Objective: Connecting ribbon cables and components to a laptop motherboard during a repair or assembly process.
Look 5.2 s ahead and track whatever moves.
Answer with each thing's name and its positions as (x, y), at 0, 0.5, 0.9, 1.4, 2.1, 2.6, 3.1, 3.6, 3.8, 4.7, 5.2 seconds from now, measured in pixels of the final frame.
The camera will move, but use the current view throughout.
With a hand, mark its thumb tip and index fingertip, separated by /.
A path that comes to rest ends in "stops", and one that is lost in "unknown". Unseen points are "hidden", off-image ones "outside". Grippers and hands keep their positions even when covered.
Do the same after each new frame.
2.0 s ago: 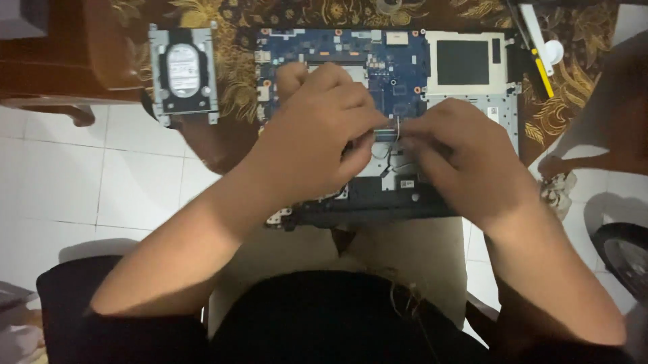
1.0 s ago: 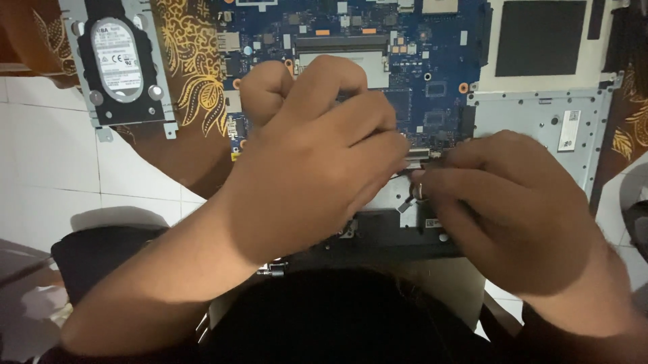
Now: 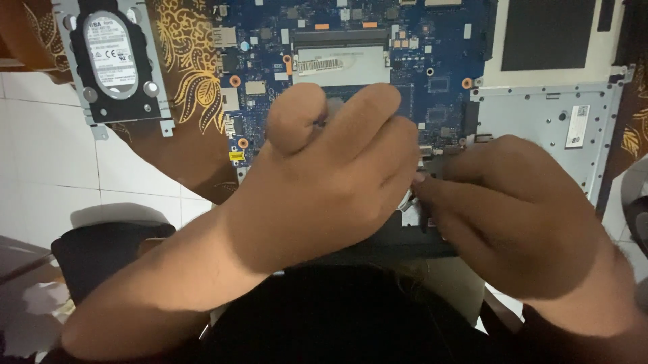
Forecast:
thin black and white wire with white plug: (411, 196) (413, 174) (405, 177) (406, 176) (408, 177) (407, 174) (407, 174) (406, 175) (408, 174) (407, 189) (410, 207)
ribbon cable with blue tab: (425, 165) (419, 158) (408, 159) (423, 159) (423, 157) (416, 159) (416, 157) (417, 157) (420, 157) (411, 171) (411, 171)
left hand: (355, 133)/(356, 194) (338, 123)/(354, 162) (363, 118)/(370, 154) (378, 135)/(374, 159) (356, 117)/(356, 181) (376, 119)/(360, 172) (362, 116)/(350, 180) (380, 139)/(358, 173) (369, 150)/(359, 178) (391, 167)/(364, 191) (393, 191)/(360, 202)
right hand: (432, 204)/(420, 186) (451, 199)/(422, 169) (442, 203)/(419, 166) (440, 194)/(419, 163) (447, 199)/(421, 166) (452, 196)/(428, 161) (455, 186)/(426, 154) (464, 181)/(436, 157) (465, 178)/(437, 153) (432, 214)/(430, 186) (525, 169)/(494, 156)

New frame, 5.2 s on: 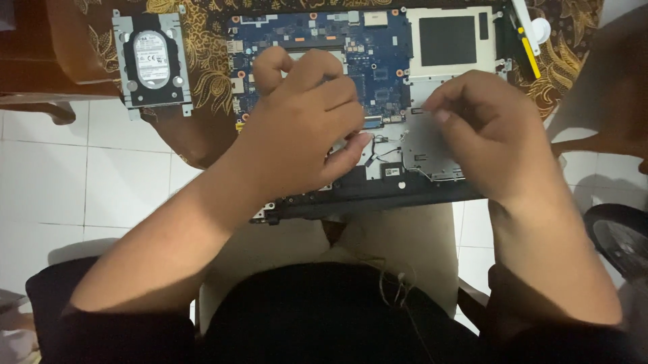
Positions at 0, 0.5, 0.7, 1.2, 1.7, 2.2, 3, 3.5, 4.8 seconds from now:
left hand: (362, 128)/(340, 134) (360, 128)/(338, 140) (368, 128)/(333, 150) (357, 129)/(331, 161) (351, 137)/(333, 164) (352, 140)/(336, 163) (363, 139)/(340, 162) (358, 134)/(345, 155) (368, 141)/(348, 155)
right hand: (447, 115)/(428, 110) (420, 132)/(416, 130) (419, 130)/(414, 129) (417, 134)/(413, 135) (412, 139)/(409, 137) (405, 130)/(400, 133) (408, 140)/(398, 145) (412, 142)/(389, 157) (395, 136)/(395, 121)

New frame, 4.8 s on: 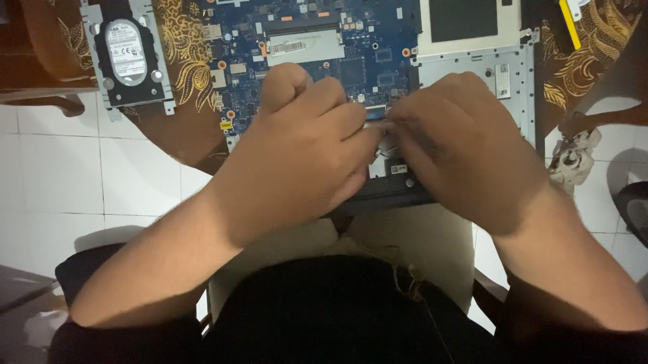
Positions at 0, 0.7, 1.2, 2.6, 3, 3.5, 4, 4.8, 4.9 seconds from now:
thin black and white wire with white plug: (386, 140) (387, 135) (388, 137) (380, 140) (379, 135) (378, 132) (371, 125) (370, 129) (369, 130)
left hand: (365, 140)/(341, 158) (377, 152)/(348, 160) (380, 150)/(350, 157) (385, 124)/(376, 133) (380, 121)/(374, 127) (379, 114)/(371, 116) (364, 98)/(366, 105) (361, 108)/(348, 123) (362, 108)/(352, 120)
right hand: (397, 131)/(396, 115) (396, 125)/(395, 120) (403, 108)/(392, 119) (416, 121)/(422, 114) (394, 130)/(385, 135) (385, 126)/(392, 122) (389, 125)/(380, 116) (386, 112)/(412, 106) (383, 116)/(409, 98)

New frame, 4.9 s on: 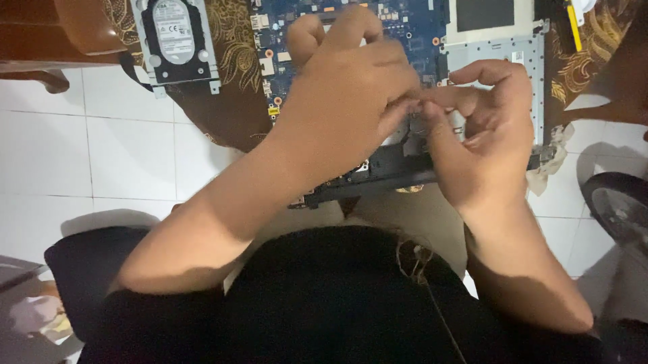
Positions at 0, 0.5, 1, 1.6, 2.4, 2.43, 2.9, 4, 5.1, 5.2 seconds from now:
left hand: (412, 94)/(401, 104) (408, 90)/(397, 108) (409, 91)/(401, 102) (401, 106)/(393, 127) (384, 97)/(393, 114) (383, 97)/(393, 113) (398, 110)/(386, 122) (405, 120)/(392, 112) (403, 115)/(391, 111) (404, 115)/(391, 112)
right hand: (430, 101)/(457, 86) (422, 110)/(418, 103) (419, 99)/(422, 111) (423, 106)/(429, 117) (435, 104)/(429, 109) (435, 103)/(429, 109) (434, 101)/(434, 113) (439, 99)/(440, 110) (436, 96)/(437, 107) (433, 99)/(436, 106)

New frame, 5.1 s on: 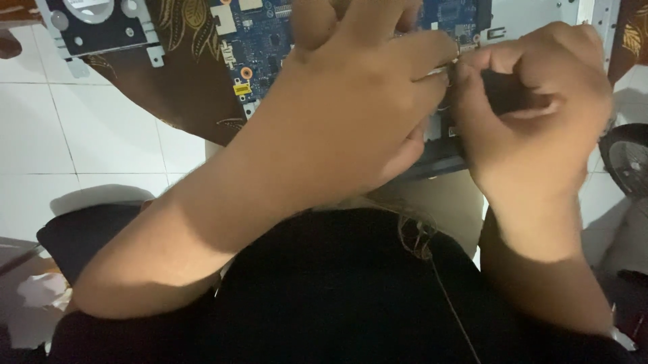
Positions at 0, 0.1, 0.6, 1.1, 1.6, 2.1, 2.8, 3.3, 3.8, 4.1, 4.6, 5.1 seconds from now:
left hand: (423, 97)/(407, 93) (426, 97)/(407, 93) (423, 98)/(410, 93) (416, 105)/(413, 88) (409, 110)/(413, 93) (401, 105)/(390, 114) (395, 112)/(397, 102) (397, 108)/(396, 107) (398, 109)/(401, 98) (396, 112)/(404, 98) (397, 107)/(396, 107) (399, 111)/(407, 96)
right hand: (469, 63)/(469, 80) (464, 67)/(467, 78) (464, 65)/(465, 81) (464, 60)/(468, 82) (463, 60)/(459, 83) (476, 62)/(485, 88) (470, 69)/(472, 93) (465, 65)/(476, 90) (462, 63)/(468, 80) stops

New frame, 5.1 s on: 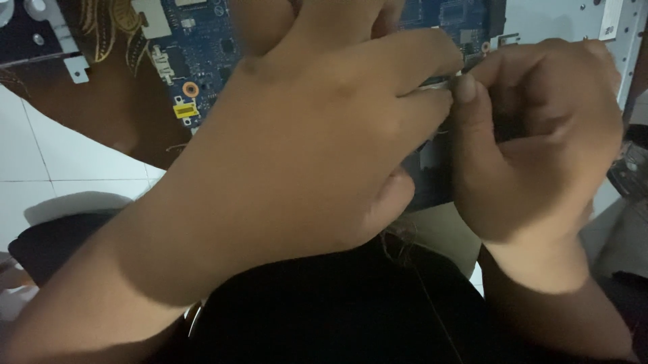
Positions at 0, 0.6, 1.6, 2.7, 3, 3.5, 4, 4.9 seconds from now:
thin black and white wire with white plug: (454, 93) (453, 96) (458, 97) (457, 110) (458, 111) (458, 103) (453, 104) hidden
left hand: (386, 136)/(396, 117) (389, 134)/(401, 116) (386, 143)/(391, 121) (374, 121)/(384, 132) (383, 128)/(389, 128) (367, 119)/(375, 137) (366, 117)/(392, 127) (347, 120)/(404, 92)
right hand: (469, 75)/(474, 98) (468, 77)/(474, 95) (477, 76)/(480, 98) (466, 92)/(470, 101) (460, 90)/(468, 106) (470, 87)/(477, 109) (466, 79)/(492, 104) (473, 92)/(498, 109)

